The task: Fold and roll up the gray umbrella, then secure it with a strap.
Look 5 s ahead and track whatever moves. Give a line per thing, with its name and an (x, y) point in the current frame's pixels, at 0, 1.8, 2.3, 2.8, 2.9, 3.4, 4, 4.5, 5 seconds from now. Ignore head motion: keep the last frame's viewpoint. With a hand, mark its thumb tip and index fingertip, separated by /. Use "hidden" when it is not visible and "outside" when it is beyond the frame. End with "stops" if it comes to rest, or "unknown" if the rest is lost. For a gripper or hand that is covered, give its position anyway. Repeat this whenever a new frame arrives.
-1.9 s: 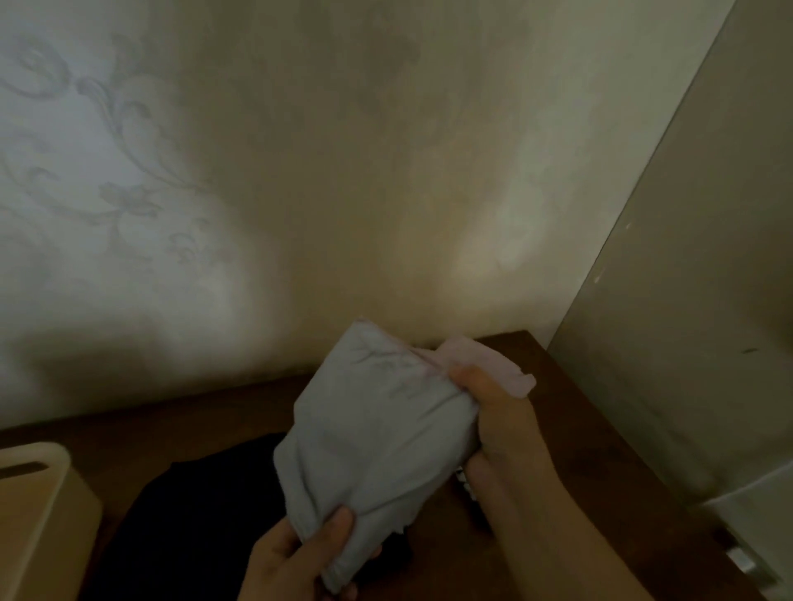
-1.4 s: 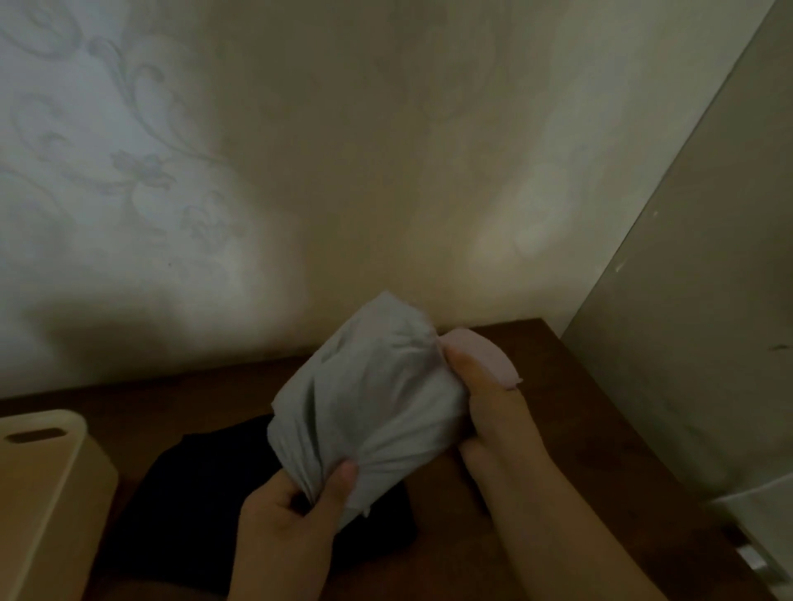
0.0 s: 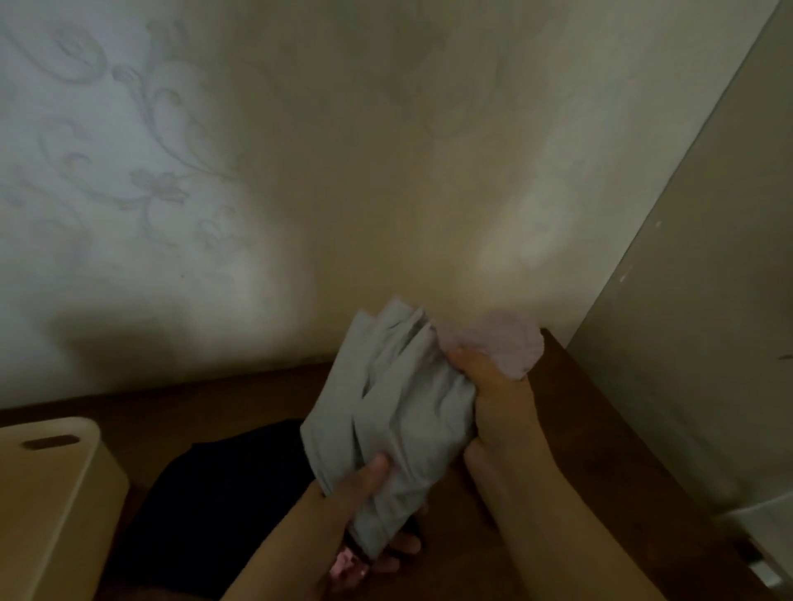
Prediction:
gray and pink folding umbrella: (409, 421) (419, 422) (433, 412) (434, 400) (433, 395) (430, 390) (452, 388) (475, 407) (496, 423)
right hand: (444, 346)/(448, 332) (427, 360)/(431, 343) (426, 364)/(424, 338) (416, 349)/(427, 335) (415, 346)/(423, 335) (398, 331)/(412, 325) (421, 344)/(420, 351) (448, 365)/(450, 357) (601, 420)/(528, 354)

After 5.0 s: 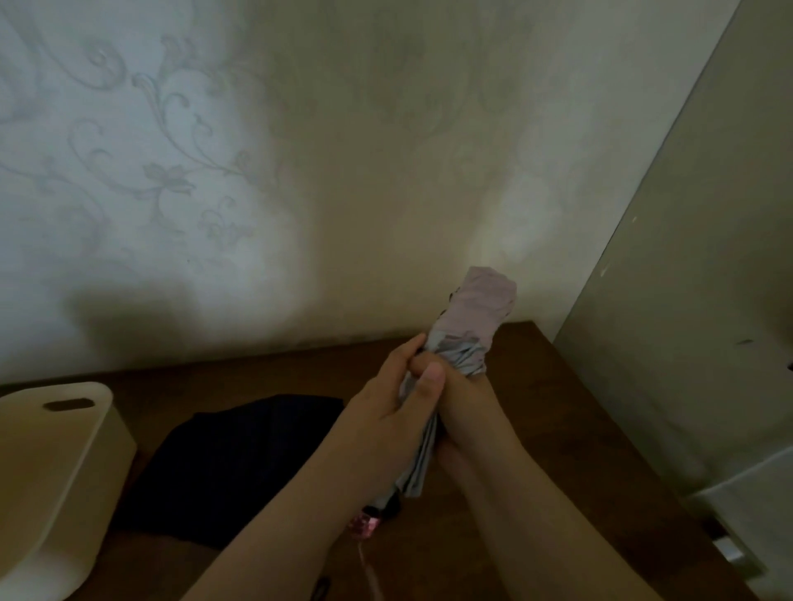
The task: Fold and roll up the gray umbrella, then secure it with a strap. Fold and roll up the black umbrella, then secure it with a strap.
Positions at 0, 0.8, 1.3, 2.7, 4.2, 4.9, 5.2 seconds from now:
gray and pink folding umbrella: (444, 372) (430, 386) (401, 363) (410, 371) (370, 394) (406, 423) (414, 434)
black folding umbrella: (248, 471) (248, 471) (248, 471) (248, 471) (248, 471) (272, 467) (268, 469)
left hand: (438, 367)/(430, 320) (440, 441)/(447, 358) (395, 413)/(423, 353) (389, 381)/(411, 305) (363, 436)/(368, 447) (268, 533)/(228, 534) (280, 531)/(249, 528)
right hand: (526, 365)/(480, 319) (458, 358)/(433, 353) (448, 403)/(425, 381) (412, 368)/(428, 346) (356, 394)/(366, 387) (399, 443)/(409, 419) (325, 457)/(327, 430)

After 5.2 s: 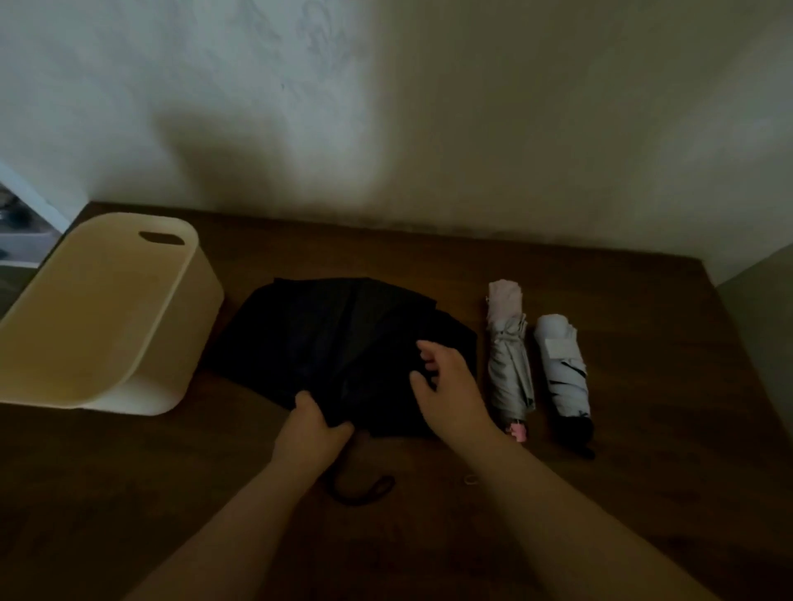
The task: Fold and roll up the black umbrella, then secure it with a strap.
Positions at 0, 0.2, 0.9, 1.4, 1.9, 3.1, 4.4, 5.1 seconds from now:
black folding umbrella: (347, 357) (347, 358) hidden hidden hidden outside hidden hidden
left hand: (351, 419)/(322, 406) (363, 409)/(351, 401) (545, 320)/(497, 256) (667, 314)/(632, 251) (685, 287)/(669, 294) (578, 187)/(547, 230) (600, 271)/(543, 132) (552, 330)/(491, 200)
right hand: (411, 366)/(416, 335) (374, 341)/(396, 342) (547, 169)/(600, 120) (687, 146)/(768, 84) (772, 138)/outside outside/(758, 244) (561, 191)/(620, 142) outside/(773, 158)

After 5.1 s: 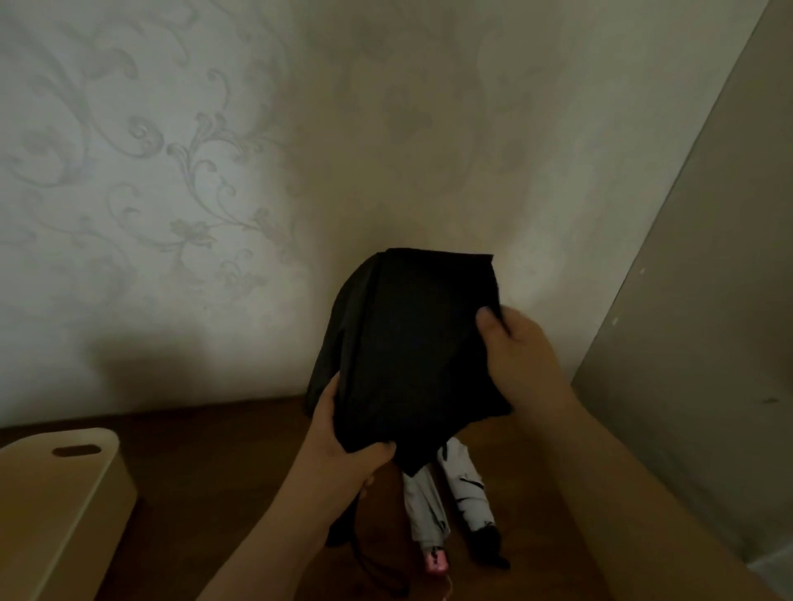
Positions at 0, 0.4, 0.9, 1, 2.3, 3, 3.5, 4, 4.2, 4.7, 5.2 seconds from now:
black folding umbrella: (396, 366) (394, 366) (385, 367) (387, 368) (416, 435) (434, 444) (391, 385) (372, 387) (376, 390) (378, 376) (385, 372)
left hand: (398, 448)/(349, 370) (357, 387)/(342, 364) (338, 392)/(327, 352) (341, 393)/(332, 355) (348, 421)/(311, 369) (399, 440)/(396, 440) (365, 401)/(366, 403) (347, 409)/(336, 405) (347, 409)/(328, 394) (356, 402)/(346, 388) (388, 430)/(355, 382)
right hand: (474, 310)/(465, 331) (462, 314)/(469, 341) (481, 298)/(481, 273) (468, 292)/(454, 290) (326, 301)/(363, 265) (430, 323)/(432, 330) (411, 411)/(445, 433) (459, 351)/(442, 375) (475, 380)/(455, 383) (379, 437)/(378, 406) (383, 437)/(382, 400)

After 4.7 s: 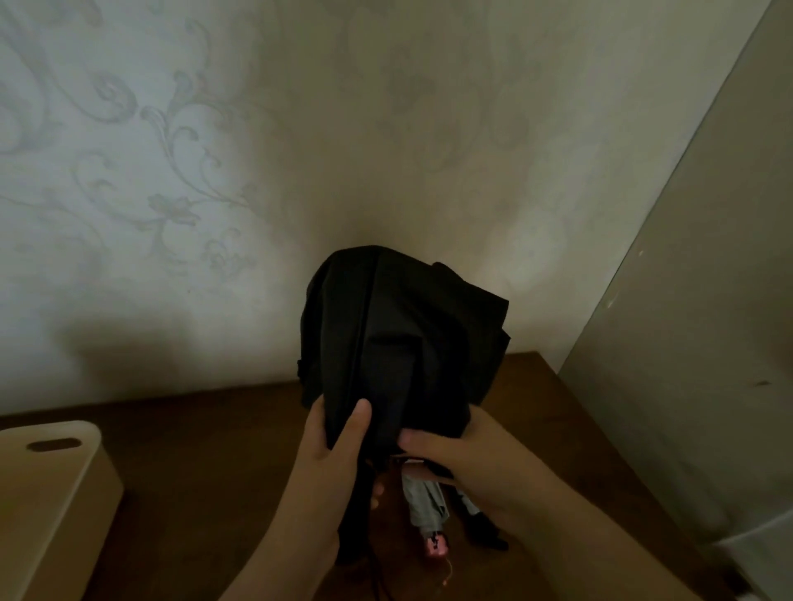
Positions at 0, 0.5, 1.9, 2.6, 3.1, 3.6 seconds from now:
black folding umbrella: (384, 366) (392, 361) (386, 376) (408, 403) (421, 407) (423, 418)
left hand: (360, 393)/(348, 378) (395, 422)/(358, 371) (362, 480)/(324, 380) unknown
right hand: (390, 432)/(386, 398) (393, 431)/(389, 392) (450, 279)/(453, 309) (460, 316)/(445, 313) (437, 278)/(435, 284) (442, 301)/(414, 282)

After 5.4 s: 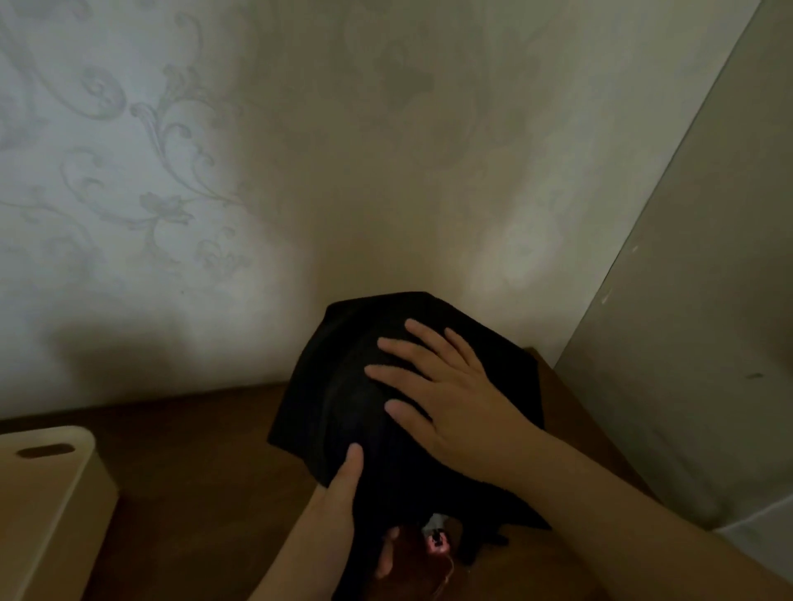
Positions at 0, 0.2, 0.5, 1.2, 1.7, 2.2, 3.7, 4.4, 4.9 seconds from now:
black folding umbrella: (390, 427) (421, 443) (399, 415) (399, 381) (401, 346) (388, 376) (365, 385) (321, 412) (279, 395)
right hand: (385, 397)/(366, 367) (397, 339)/(384, 339) (389, 375)/(460, 308) (412, 353)/(433, 336) (395, 328)/(462, 296) (461, 349)/(504, 318) (415, 400)/(415, 371) (357, 436)/(366, 450) (345, 401)/(336, 371)

